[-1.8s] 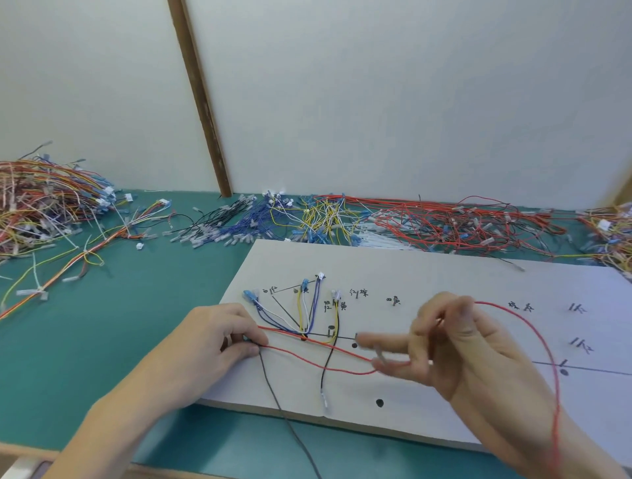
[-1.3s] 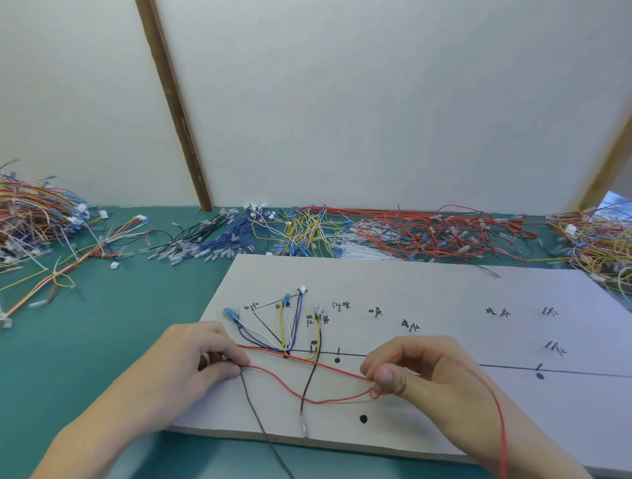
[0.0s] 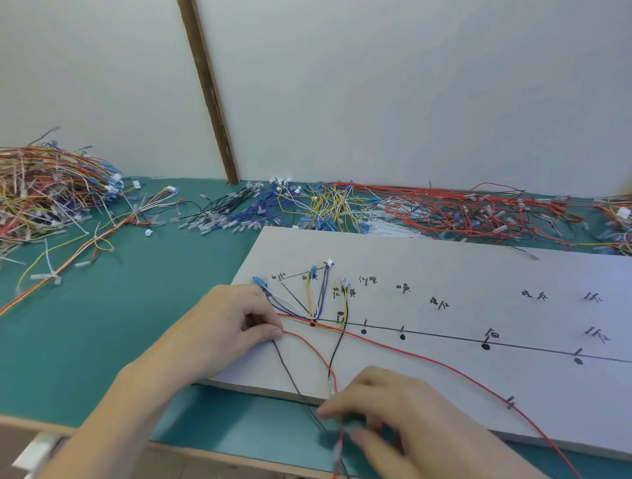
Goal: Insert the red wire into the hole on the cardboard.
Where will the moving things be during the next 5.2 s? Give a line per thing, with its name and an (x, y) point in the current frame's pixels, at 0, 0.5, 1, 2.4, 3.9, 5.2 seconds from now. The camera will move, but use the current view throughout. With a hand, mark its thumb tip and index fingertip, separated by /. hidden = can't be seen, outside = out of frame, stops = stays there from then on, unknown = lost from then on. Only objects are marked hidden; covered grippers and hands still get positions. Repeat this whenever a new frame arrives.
red wire with black lead and blue connector: (337, 390) (343, 394) (404, 331) (409, 350) (408, 292) (370, 253)
left hand: (279, 332)/(278, 334) (280, 332)/(280, 335) (266, 329)/(274, 329) (362, 276)/(363, 279) (318, 301)/(319, 303) (349, 320)/(351, 315)
right hand: (344, 423)/(314, 397) (350, 429)/(343, 425) (413, 320)/(404, 331) (415, 337)/(419, 350) (408, 305)/(409, 315) (355, 267)/(358, 274)

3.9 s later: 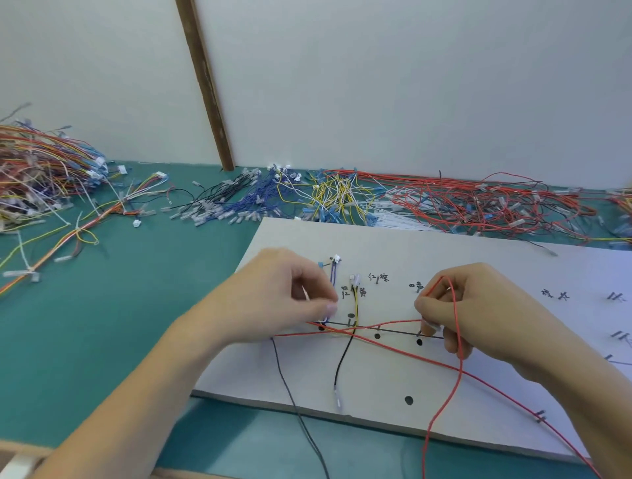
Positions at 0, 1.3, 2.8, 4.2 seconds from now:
red wire with black lead and blue connector: (427, 294) (384, 251) (364, 302) (356, 362)
left hand: (329, 304)/(330, 306) (363, 324)/(364, 319) (357, 322)/(362, 322) (345, 300)/(359, 284)
right hand: (427, 309)/(428, 320) (366, 266)/(370, 273) (350, 276)/(365, 285) (348, 345)/(345, 345)

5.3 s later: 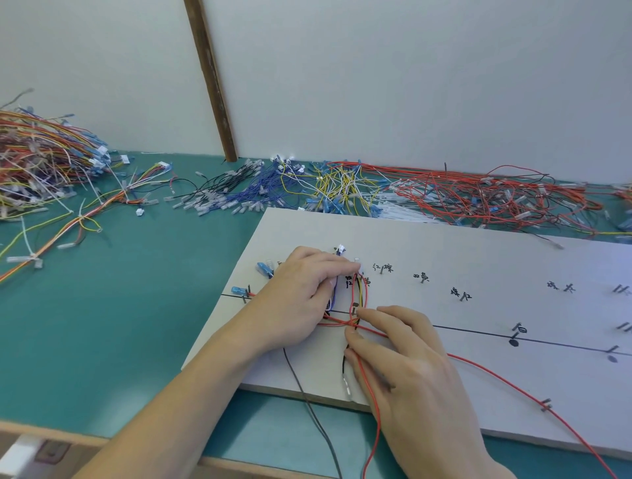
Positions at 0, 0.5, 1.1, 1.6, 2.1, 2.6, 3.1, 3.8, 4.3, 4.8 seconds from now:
red wire with black lead and blue connector: (359, 360) (359, 366) (372, 357) (386, 366) (430, 362) hidden hidden (456, 361) stops
left hand: (324, 275)/(358, 264) (335, 276)/(362, 266) (350, 286)/(365, 263) (350, 293)/(363, 263) (351, 294)/(363, 264) unknown
right hand: (356, 350)/(352, 338) (354, 352)/(348, 340) (402, 393)/(366, 401) (416, 448)/(401, 452) (615, 443)/(590, 445) unknown

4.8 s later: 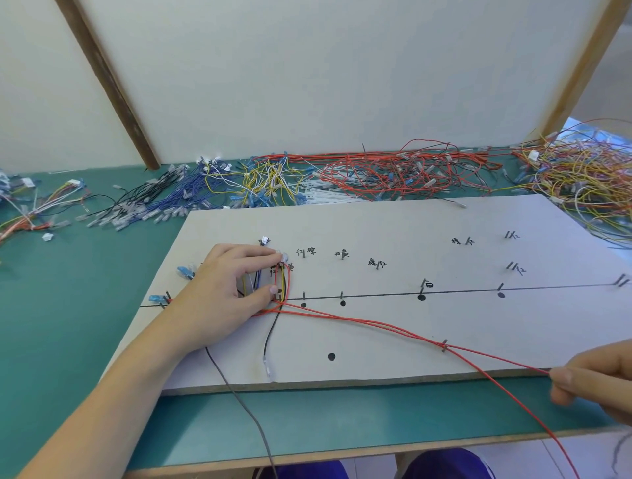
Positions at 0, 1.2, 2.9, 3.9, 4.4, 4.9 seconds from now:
red wire with black lead and blue connector: (375, 325) hidden hidden (329, 343) (305, 311) (336, 313)

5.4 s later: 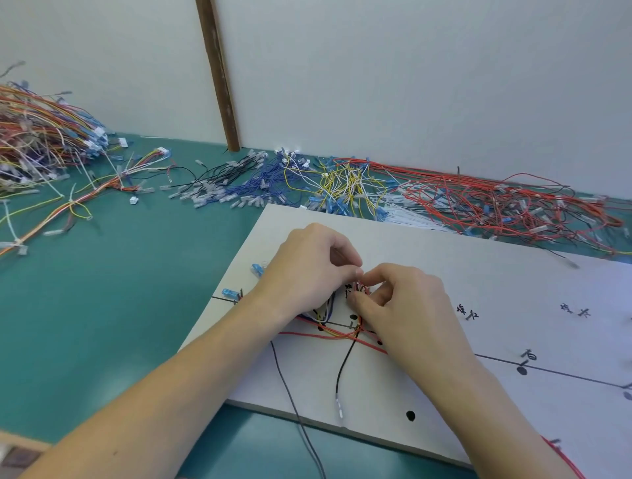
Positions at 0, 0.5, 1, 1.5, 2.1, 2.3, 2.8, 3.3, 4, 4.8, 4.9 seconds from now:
red wire with black lead and blue connector: (365, 333) (361, 330) (363, 327) (362, 330) (362, 329) (364, 331) (363, 330) (360, 329) (370, 336) (392, 354) (392, 353)
left hand: (360, 269)/(359, 266) (360, 271)/(365, 272) (355, 273)/(363, 277) (367, 291)/(367, 283) (367, 303)/(365, 304) (364, 303)/(364, 304) (358, 302)/(366, 306) (361, 304)/(366, 306) (365, 313)/(375, 311) (372, 287)/(383, 286) (381, 300)/(393, 300)
right hand: (352, 290)/(358, 290) (365, 338)/(359, 340) (367, 331)/(354, 310) (362, 328)/(352, 319) (366, 331)/(360, 304) (368, 342)/(359, 307) (369, 342)/(366, 320) (366, 340)/(365, 331) (386, 354)/(373, 332) outside outside

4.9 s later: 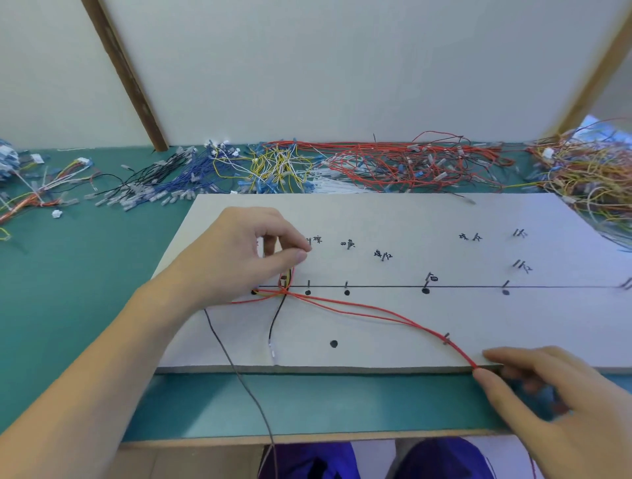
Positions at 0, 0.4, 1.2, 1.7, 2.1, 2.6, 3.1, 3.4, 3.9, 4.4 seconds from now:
red wire with black lead and blue connector: (346, 313) (385, 321) hidden hidden hidden hidden hidden hidden hidden hidden
left hand: (299, 256)/(307, 252) (373, 318)/(381, 308) unknown
right hand: (478, 368)/(484, 361) (488, 376)/(478, 378) unknown

